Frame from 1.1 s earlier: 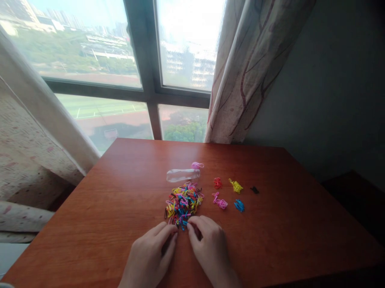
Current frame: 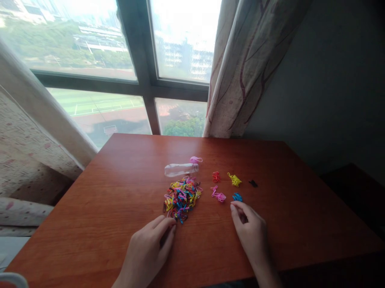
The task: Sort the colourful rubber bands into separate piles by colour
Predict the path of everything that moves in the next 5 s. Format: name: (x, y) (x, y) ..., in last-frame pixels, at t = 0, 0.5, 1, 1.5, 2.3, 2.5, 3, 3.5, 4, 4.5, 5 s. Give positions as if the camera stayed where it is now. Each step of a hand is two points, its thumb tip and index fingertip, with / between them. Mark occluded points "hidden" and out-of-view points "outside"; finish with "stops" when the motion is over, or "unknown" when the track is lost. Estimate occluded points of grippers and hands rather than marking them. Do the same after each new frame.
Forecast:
pink rubber band: hidden hidden hidden (189, 198) (217, 193) hidden hidden hidden hidden hidden hidden
left hand: (172, 228)/(176, 227) (171, 223)/(176, 219) (185, 199)/(185, 196) (188, 202)/(190, 200) (212, 195)/(217, 194) (202, 200)/(207, 199) (173, 224)/(180, 220) stops
right hand: (234, 207)/(231, 207) (205, 220)/(200, 222) (205, 219)/(200, 221) (204, 219)/(199, 222) (207, 220)/(203, 225) (206, 220)/(201, 225) (204, 219)/(198, 219) (194, 208)/(192, 202) (195, 214)/(188, 214) (192, 214)/(186, 203) (197, 214)/(192, 211)

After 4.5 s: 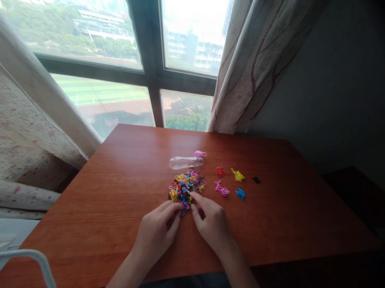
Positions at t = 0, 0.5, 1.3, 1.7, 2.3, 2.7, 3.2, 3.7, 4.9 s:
yellow rubber band: hidden hidden (202, 200) (204, 197) (200, 199) (198, 201) (194, 202) (226, 178) hidden
right hand: (196, 206)/(189, 195) (200, 206)/(195, 203) (207, 204)/(206, 201) (211, 205)/(205, 199) (205, 204)/(200, 202) (195, 206)/(190, 203) (201, 206)/(197, 209) (231, 181)/(229, 183) (212, 208)/(208, 211)

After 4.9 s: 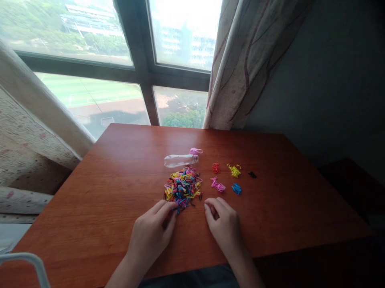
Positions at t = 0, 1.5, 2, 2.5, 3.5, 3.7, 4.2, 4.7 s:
pink rubber band: hidden (180, 204) (183, 203) (220, 182) hidden hidden hidden hidden
left hand: (173, 213)/(178, 208) (175, 206)/(178, 205) (179, 203)/(183, 204) (217, 182)/(219, 184) (172, 210)/(177, 211) stops
right hand: (208, 205)/(205, 207) (208, 206)/(203, 208) (208, 206)/(203, 208) (209, 207)/(203, 209) (206, 206)/(202, 210) (203, 207)/(200, 208) (194, 207)/(190, 207) (197, 210)/(194, 215)

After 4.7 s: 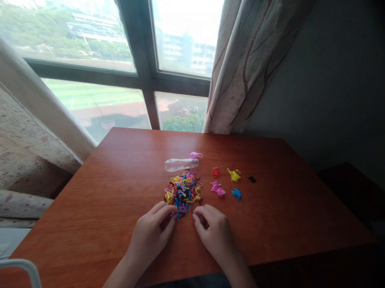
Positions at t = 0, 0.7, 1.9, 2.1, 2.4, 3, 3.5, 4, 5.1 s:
black rubber band: (193, 212) (254, 181) hidden hidden hidden hidden hidden hidden hidden
blue rubber band: hidden hidden hidden (180, 209) (178, 210) (213, 196) (238, 190) hidden hidden
left hand: (174, 215)/(178, 214) (173, 215)/(178, 214) (176, 212)/(179, 207) (176, 212)/(179, 210) (175, 213)/(177, 212) (205, 195)/(207, 197) (233, 187)/(235, 188) (209, 196)/(212, 198) (174, 219)/(178, 218)
right hand: (197, 215)/(194, 220) (258, 182)/(257, 182) (204, 214)/(200, 216) (204, 212)/(200, 216) (204, 213)/(200, 216) (204, 217)/(201, 223) (206, 220)/(202, 222) (204, 218)/(200, 222) (197, 213)/(193, 216)

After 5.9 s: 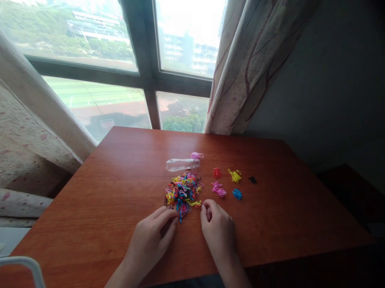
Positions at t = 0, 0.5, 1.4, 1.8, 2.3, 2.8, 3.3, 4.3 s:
black rubber band: (202, 205) (194, 212) (224, 197) (254, 180) hidden hidden hidden hidden
left hand: (175, 220)/(180, 219) (175, 219)/(180, 217) (175, 220)/(180, 217) (174, 220)/(179, 218) (175, 220)/(180, 218) (177, 223)/(180, 218) (184, 224)/(184, 217) (181, 217)/(183, 216)
right hand: (207, 206)/(203, 209) (198, 215)/(194, 218) (228, 200)/(226, 201) (257, 182)/(256, 184) (238, 197)/(236, 197) (206, 213)/(202, 216) (206, 213)/(202, 217) (194, 214)/(187, 207)

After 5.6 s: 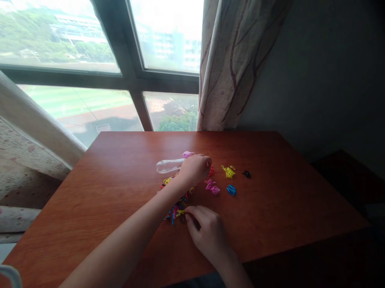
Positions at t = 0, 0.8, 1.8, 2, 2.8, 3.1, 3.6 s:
yellow rubber band: hidden hidden (188, 206) (188, 206) (230, 175) (232, 171) hidden
left hand: (208, 167)/(210, 168) (181, 196)/(186, 195) (170, 222)/(178, 218) stops
right hand: (191, 216)/(184, 215) (193, 212)/(186, 212) (194, 209)/(190, 211) (194, 209)/(190, 211) (233, 178)/(231, 180) (235, 171)/(234, 174) (215, 193)/(212, 194)

